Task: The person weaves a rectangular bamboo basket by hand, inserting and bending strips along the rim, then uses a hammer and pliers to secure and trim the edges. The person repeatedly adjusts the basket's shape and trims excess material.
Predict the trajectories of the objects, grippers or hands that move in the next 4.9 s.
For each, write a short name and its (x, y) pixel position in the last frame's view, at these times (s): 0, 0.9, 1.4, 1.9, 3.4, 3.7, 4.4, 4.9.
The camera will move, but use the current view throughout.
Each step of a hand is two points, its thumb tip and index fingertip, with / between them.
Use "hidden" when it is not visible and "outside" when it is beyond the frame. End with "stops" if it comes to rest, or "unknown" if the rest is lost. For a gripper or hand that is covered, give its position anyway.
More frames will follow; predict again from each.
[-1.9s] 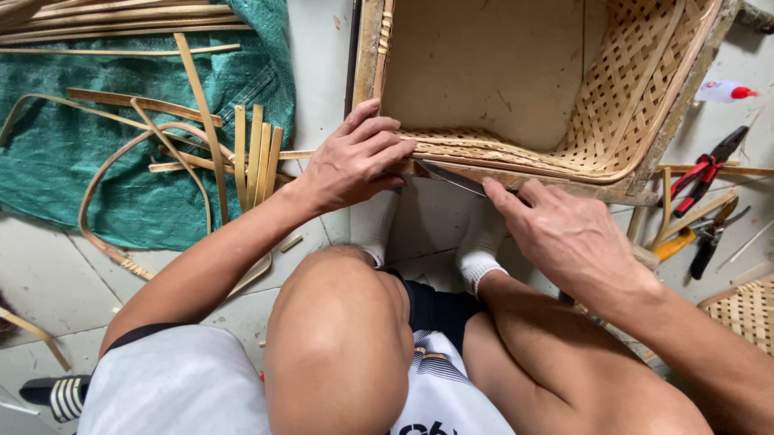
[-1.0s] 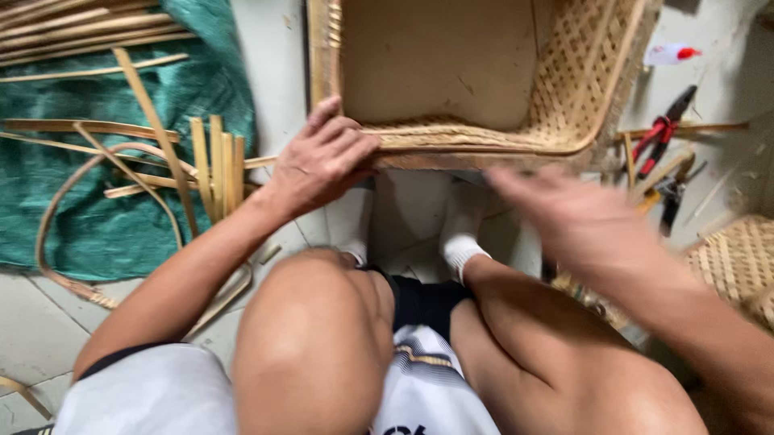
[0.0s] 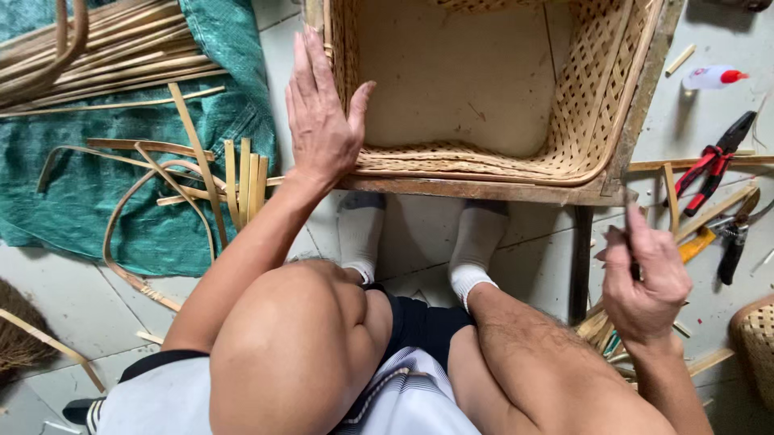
dark-bladed knife with wooden handle: (633, 242) outside outside (739, 126) (678, 252) (609, 239) (574, 220) (593, 226)
left hand: (364, 85)/(308, 33) (347, 20)/outside outside (514, 21)/outside (461, 175)/(477, 141) (434, 175)/(436, 167) (431, 202)/(441, 161) (439, 179)/(448, 132)
right hand: (625, 235)/(633, 211) outside outside (741, 128)/(725, 124) (639, 248)/(634, 211) (594, 243)/(571, 207) (566, 220)/(540, 185) (656, 242)/(673, 217)

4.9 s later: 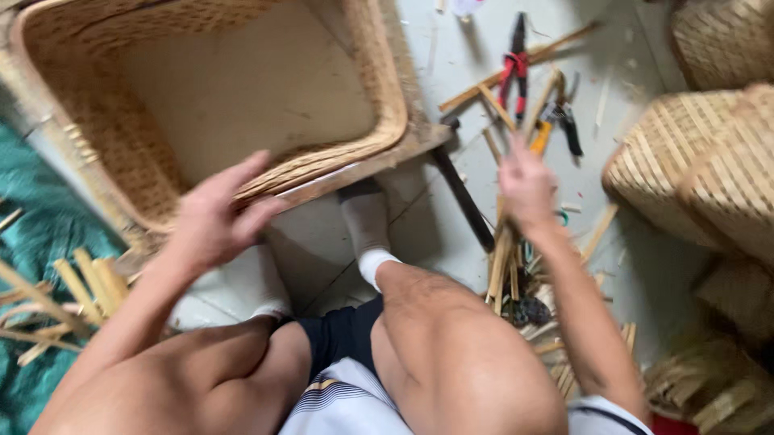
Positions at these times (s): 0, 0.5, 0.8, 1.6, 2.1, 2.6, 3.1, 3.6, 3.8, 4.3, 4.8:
teal-handled scissors: (528, 242) (528, 242) (528, 242) (528, 242) (521, 224) (592, 227) (313, 176) (312, 169) (318, 174) (297, 174) (295, 179)
left hand: (274, 204)/(260, 157) (253, 174)/(252, 172) (263, 178)/(260, 177) (278, 194)/(272, 166) (244, 223)/(244, 186) (224, 249)/(210, 216) (221, 245)/(204, 213) (227, 248)/(212, 208) stops
right hand: (505, 159)/(506, 131) (514, 128)/(521, 117) (501, 155)/(501, 150) (550, 157)/(546, 152) (510, 233)/(530, 225) (593, 220)/(603, 218) (347, 201)/(364, 163) (335, 198)/(350, 160) (339, 201)/(356, 164) (322, 205)/(333, 164) (313, 208)/(329, 167)

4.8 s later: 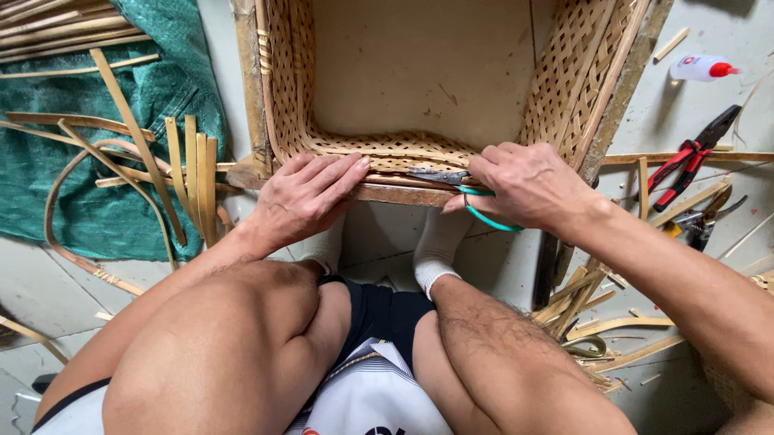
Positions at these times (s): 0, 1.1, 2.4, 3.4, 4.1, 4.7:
teal-handled scissors: (467, 181) (426, 168) (424, 173) (391, 173) (403, 149) (520, 203)
left hand: (348, 195)/(365, 162) (347, 190)/(358, 158) (322, 189)/(326, 166) (321, 190)/(325, 166) (313, 195)/(299, 157) (353, 196)/(362, 161)
right hand: (452, 207)/(487, 175) (426, 207)/(463, 170) (428, 205)/(462, 170) (398, 208)/(435, 174) (422, 167)/(440, 152) (497, 221)/(546, 201)

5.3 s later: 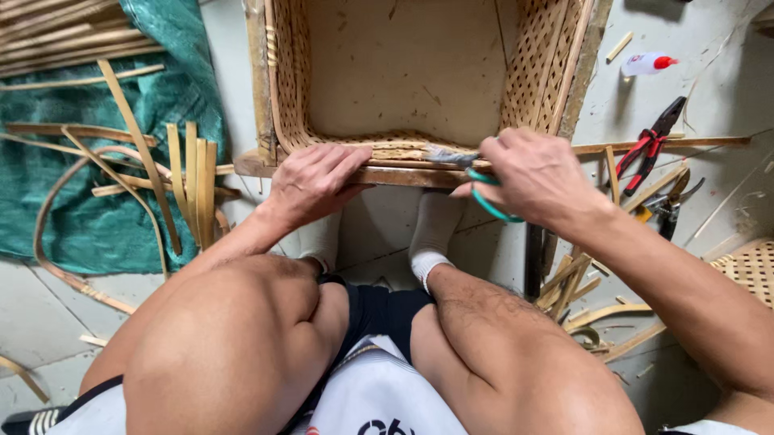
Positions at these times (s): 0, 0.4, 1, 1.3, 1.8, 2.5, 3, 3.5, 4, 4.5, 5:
teal-handled scissors: (474, 164) (468, 160) (629, 199) (605, 240) (594, 242) (585, 247) stops
left hand: (361, 188)/(365, 149) (362, 188)/(365, 145) (306, 130)/(270, 94) (296, 62)/(260, 48) (344, 138)/(320, 86) (380, 181)/(396, 143) (394, 177)/(398, 151) (356, 186)/(372, 137) (349, 166)/(355, 147) (303, 172)/(306, 135) (305, 173)/(304, 129)
right hand: (462, 193)/(500, 164) (455, 178)/(493, 155) (594, 194)/(608, 220) (586, 226)/(598, 244) (576, 240)/(590, 248) (438, 199)/(449, 159) (430, 186)/(431, 146) (459, 195)/(466, 154) (448, 193)/(449, 148) (432, 200)/(438, 128) (403, 187)/(402, 128)

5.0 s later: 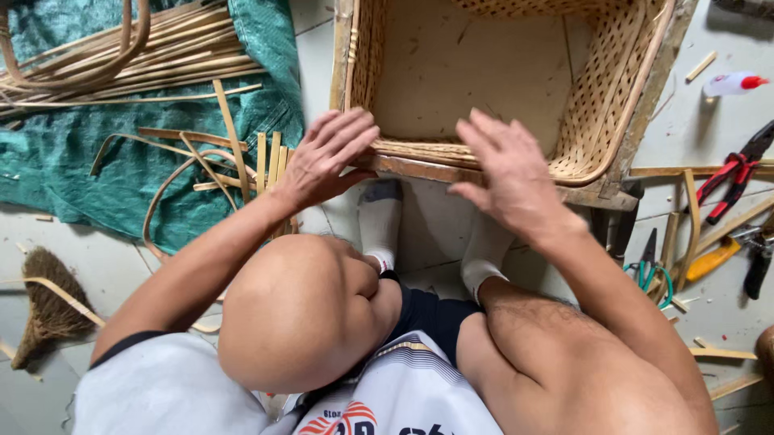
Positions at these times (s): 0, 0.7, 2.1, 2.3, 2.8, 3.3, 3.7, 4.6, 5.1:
teal-handled scissors: (648, 267) (629, 257) (446, 165) (446, 167) (446, 167) (440, 170) (442, 164) (426, 160) (421, 163)
left hand: (367, 172)/(371, 131) (363, 171)/(368, 146) (362, 173)/(372, 152) (362, 174)/(374, 154) (361, 176)/(373, 151) (360, 176)/(373, 149) (360, 176)/(372, 149) (349, 186)/(321, 139) (357, 181)/(315, 126)
right hand: (459, 186)/(462, 128) (644, 264)/(650, 262) (437, 186)/(470, 165) (439, 187)/(477, 168) (439, 186)/(474, 168) (436, 192)/(466, 172) (437, 190)/(463, 164) (423, 182)/(455, 160) (413, 187)/(445, 161)

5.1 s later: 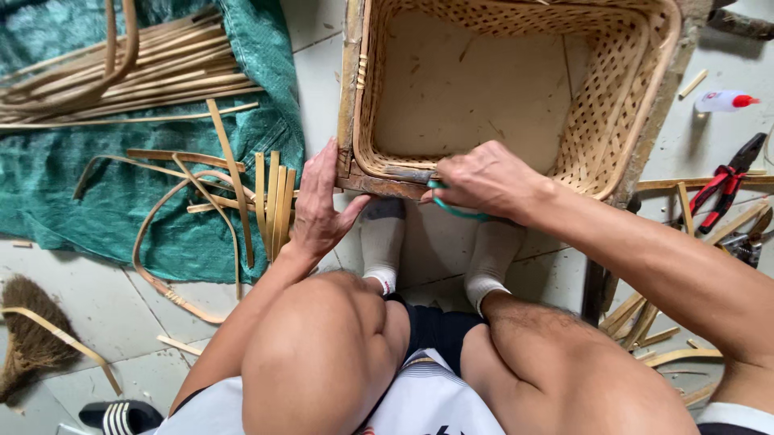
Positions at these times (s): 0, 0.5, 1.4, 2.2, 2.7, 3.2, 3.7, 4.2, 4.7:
teal-handled scissors: (435, 180) (645, 233) (612, 270) (612, 270) (612, 270) (612, 270) hidden hidden hidden
rectangular woven bamboo basket: (502, 87) (502, 87) (492, 80) (475, 70) (475, 68) (479, 60) stops
worn wooden basket-forming frame: (505, 94) (505, 94) (495, 84) (478, 77) (476, 73) (479, 65) stops
bunch of short flat bamboo strips: (275, 203) (275, 203) (275, 203) (275, 203) (275, 203) (275, 203) (275, 203) (270, 192) (257, 177)
left hand: (369, 197)/(332, 144) (394, 201)/(388, 169) (364, 70)/(339, 55) (417, 191)/(405, 162) (415, 199)/(406, 152) (370, 139)/(372, 138) (292, 209)/(289, 198) (295, 207)/(232, 201) (277, 196)/(237, 182)
right hand: (427, 203)/(458, 178) (623, 237)/(639, 237) (618, 111)/(642, 107) (503, 154)/(537, 96) (462, 197)/(456, 166) (457, 196)/(455, 148) (488, 193)/(488, 143) (531, 164)/(552, 132) (515, 167)/(539, 130)

